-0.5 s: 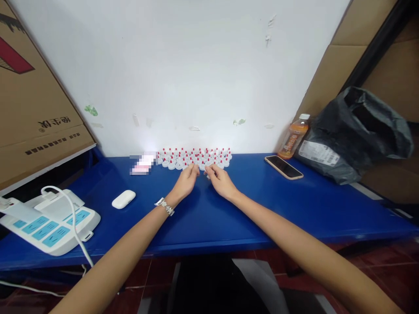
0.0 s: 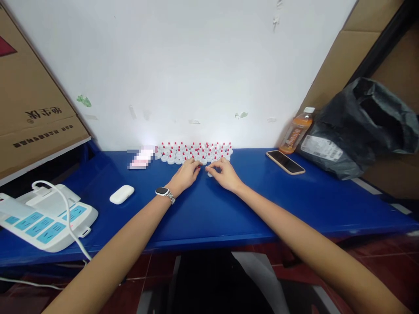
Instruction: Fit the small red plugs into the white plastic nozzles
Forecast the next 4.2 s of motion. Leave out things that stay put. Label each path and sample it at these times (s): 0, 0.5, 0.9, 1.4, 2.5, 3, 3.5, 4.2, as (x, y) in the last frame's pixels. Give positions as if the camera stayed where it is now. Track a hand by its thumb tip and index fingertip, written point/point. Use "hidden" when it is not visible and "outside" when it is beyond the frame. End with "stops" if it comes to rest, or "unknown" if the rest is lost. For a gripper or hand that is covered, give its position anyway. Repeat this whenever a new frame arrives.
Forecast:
white plastic nozzle: hidden hidden (218, 160) (218, 158) (207, 163) (216, 162) (216, 172) (213, 173)
small red plug: hidden hidden hidden (220, 151) hidden (199, 162) (199, 167) (199, 172)
left hand: (199, 169)/(203, 166) (198, 178)/(198, 171) (203, 176)/(202, 171) (205, 167)/(204, 162) (206, 164)/(203, 172) (199, 163)/(198, 167) (199, 172)/(201, 169) (195, 169)/(196, 168)
right hand: (206, 169)/(207, 172) (207, 172)/(207, 172) (215, 162)/(215, 158) (219, 156)/(218, 157) (205, 167)/(204, 169) (211, 161)/(211, 162) (211, 167)/(212, 172) (206, 158)/(206, 158)

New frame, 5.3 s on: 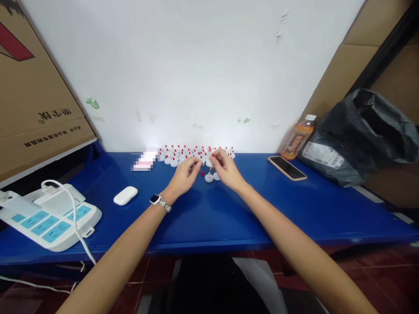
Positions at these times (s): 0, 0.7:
left hand: (202, 164)/(202, 168) (208, 167)/(206, 176)
right hand: (211, 158)/(212, 161) (207, 162)/(207, 176)

